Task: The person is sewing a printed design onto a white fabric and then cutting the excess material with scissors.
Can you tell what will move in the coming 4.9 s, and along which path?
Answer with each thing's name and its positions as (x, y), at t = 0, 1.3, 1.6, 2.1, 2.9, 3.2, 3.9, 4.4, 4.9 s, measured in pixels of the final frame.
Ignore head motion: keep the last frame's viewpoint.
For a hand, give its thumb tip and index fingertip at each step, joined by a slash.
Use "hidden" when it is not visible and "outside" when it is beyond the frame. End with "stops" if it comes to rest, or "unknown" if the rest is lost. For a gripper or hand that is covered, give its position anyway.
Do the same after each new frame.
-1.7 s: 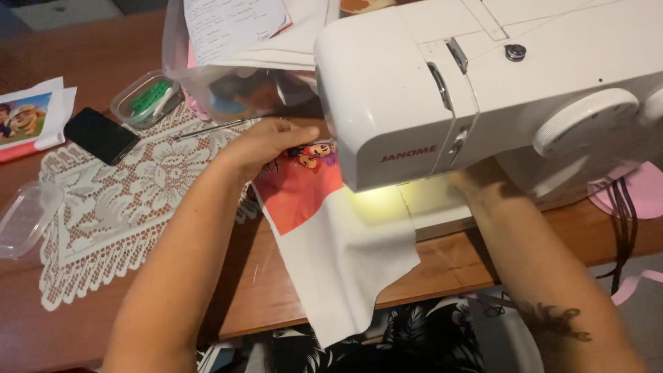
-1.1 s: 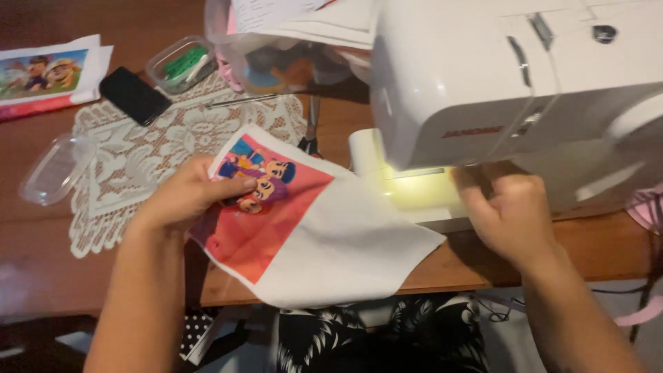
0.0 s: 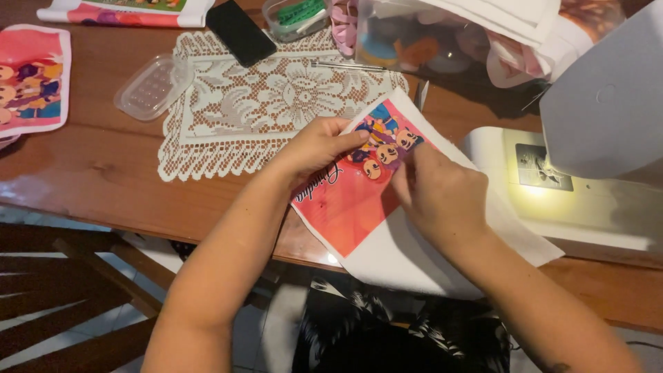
white fabric with pink cartoon print: (404, 212) (428, 218) (419, 207) (425, 196) (440, 198) (445, 211) (511, 231) (413, 231) (422, 243)
black and orange scissors: (422, 98) (422, 98) (422, 98) (422, 98) (425, 99) (412, 111) (443, 261) (485, 274) (541, 281)
left hand: (376, 139)/(375, 145) (370, 219)/(361, 197) (341, 194)/(333, 141) (365, 203)/(366, 198) (436, 102)/(395, 107) (421, 113)/(402, 109) (445, 219)/(451, 228) (465, 203)/(453, 175) (444, 213)/(441, 217)
right hand: (406, 164)/(416, 167) (379, 217)/(382, 215) (390, 219)/(395, 218) (387, 217)/(389, 207) (405, 246)/(413, 238) (422, 267)/(429, 257) (440, 303)/(408, 293) (475, 327)/(473, 304) (532, 314)/(556, 336)

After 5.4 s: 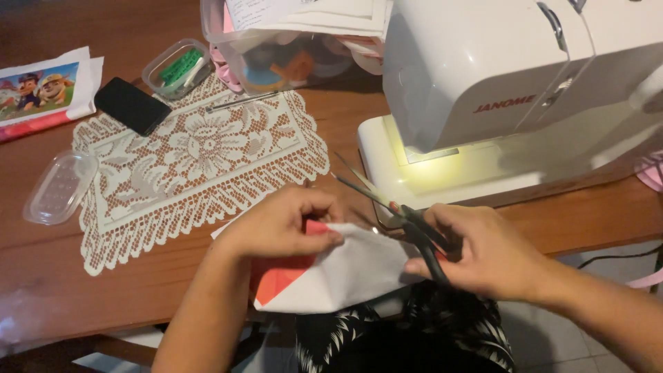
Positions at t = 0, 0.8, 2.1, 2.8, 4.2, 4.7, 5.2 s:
white fabric with pink cartoon print: (326, 261) (264, 332) (227, 217) (233, 217) (234, 222) (237, 223) (236, 228)
black and orange scissors: (402, 216) (334, 289) (279, 237) (343, 325) (308, 334) (313, 332) (314, 332)
left hand: (337, 242)/(341, 236) (207, 353)/(214, 304) (163, 155)/(140, 129) (266, 304)/(277, 297) (285, 314)/(286, 322) (288, 317)/(291, 323) (294, 320)/(295, 329)
right hand: (408, 271)/(438, 253) (345, 320)/(349, 300) (337, 238)/(317, 213) (390, 369)/(356, 327) (334, 367)/(342, 359) (339, 366)/(360, 353) (343, 369)/(367, 349)

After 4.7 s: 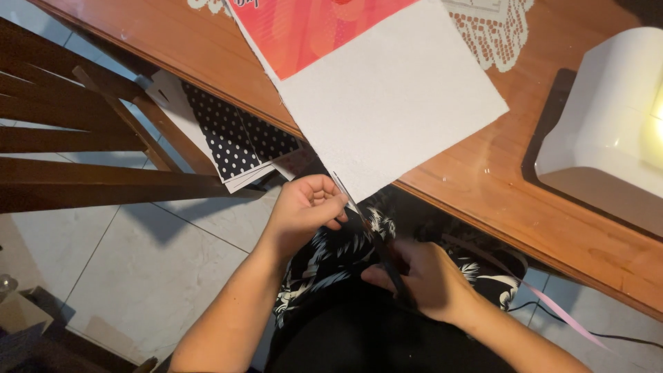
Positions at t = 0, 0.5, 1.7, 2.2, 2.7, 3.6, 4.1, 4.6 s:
white fabric with pink cartoon print: (365, 64) (363, 68) (361, 78) (359, 82) (359, 88) (357, 99) (357, 104) (355, 107)
black and orange scissors: (372, 230) (371, 230) (370, 233) (369, 230) (365, 228) (358, 228) stops
left hand: (346, 199)/(344, 205) (352, 206)/(347, 214) (347, 209)/(343, 216) (350, 213)/(347, 222) (351, 222)/(345, 230) (338, 214)/(331, 227) (338, 220)/(330, 231) (324, 206)/(322, 218)
right hand: (365, 273)/(389, 276) (365, 277)/(396, 276) (364, 277)/(396, 277) (362, 274)/(388, 278) (361, 273)/(393, 280) (355, 274)/(393, 270) stops

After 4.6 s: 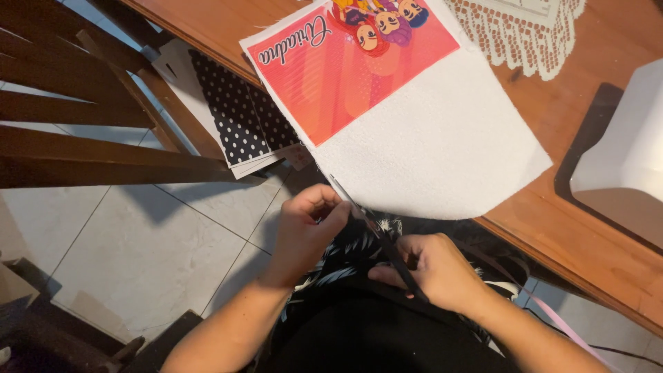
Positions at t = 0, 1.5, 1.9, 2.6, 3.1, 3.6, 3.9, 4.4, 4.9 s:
white fabric with pink cartoon print: (394, 104) (396, 112) (394, 114) (392, 121) (396, 120) (398, 122) (404, 121) stops
black and orange scissors: (375, 226) (361, 211) (353, 213) (351, 209) (348, 209) (349, 209) (345, 202) (343, 203) (339, 201)
left hand: (348, 205)/(346, 217) (341, 197)/(341, 201) (338, 199)/(336, 204) (333, 211)/(330, 212) (308, 177)/(312, 179) (313, 180)/(316, 184) (330, 181)/(330, 187) (320, 183)/(321, 190) (331, 182)/(331, 191)
right hand: (368, 274)/(406, 279) (366, 264)/(401, 265) (359, 261)/(400, 265) (351, 252)/(388, 255) (347, 254)/(391, 256) (350, 253)/(390, 255) (345, 252)/(389, 256) (346, 248)/(392, 255) (357, 245)/(388, 248)

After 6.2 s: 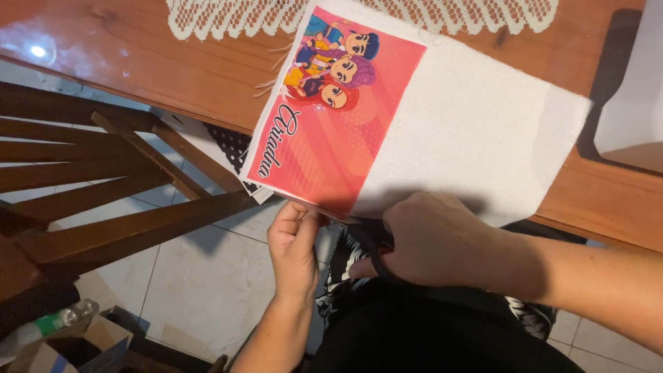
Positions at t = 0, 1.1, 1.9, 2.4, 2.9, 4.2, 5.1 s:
black and orange scissors: (340, 218) (333, 214) (331, 216) (327, 212) stops
left hand: (321, 203)/(327, 203) (330, 209)/(332, 205) (286, 197)/(292, 197) (290, 196)/(293, 199) (297, 198)/(300, 203) (314, 209)/(316, 204) (280, 202)/(282, 202)
right hand: (347, 271)/(403, 253) (338, 259)/(390, 248) (339, 264)/(392, 250) (339, 251)/(383, 243) (331, 259)/(382, 241) (330, 253)/(375, 237) (342, 251)/(383, 236)

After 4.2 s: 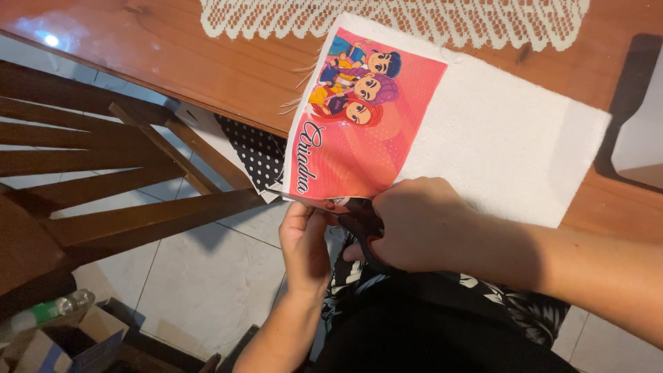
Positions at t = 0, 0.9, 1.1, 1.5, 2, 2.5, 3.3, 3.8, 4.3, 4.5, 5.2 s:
white fabric with pink cartoon print: (427, 135) (430, 137) (431, 137) (435, 141) (434, 140) (435, 141) (424, 110) (438, 80) (441, 85) (444, 86) (439, 91)
black and orange scissors: (338, 211) (341, 213) (346, 216) (348, 218) (353, 219) (353, 220) (416, 70) (484, 171) (437, 253) (420, 247) (400, 238)
left hand: (330, 210)/(332, 205) (297, 200)/(298, 200) (299, 202)/(300, 203) (324, 200)/(322, 201) (332, 206)/(333, 201) (335, 208)/(336, 204) (311, 183)/(314, 162) (373, 201)/(378, 205) (380, 207)/(375, 216) (383, 211)/(383, 213) (377, 214)/(377, 219)
right hand: (347, 253)/(391, 240) (357, 252)/(398, 239) (380, 253)/(405, 241) (356, 263)/(400, 251) (355, 272)/(404, 257) (367, 256)/(407, 251) (438, 118)/(477, 72) (539, 212)/(466, 206) (433, 308)/(461, 292) (412, 298)/(448, 284) (396, 292)/(434, 278)

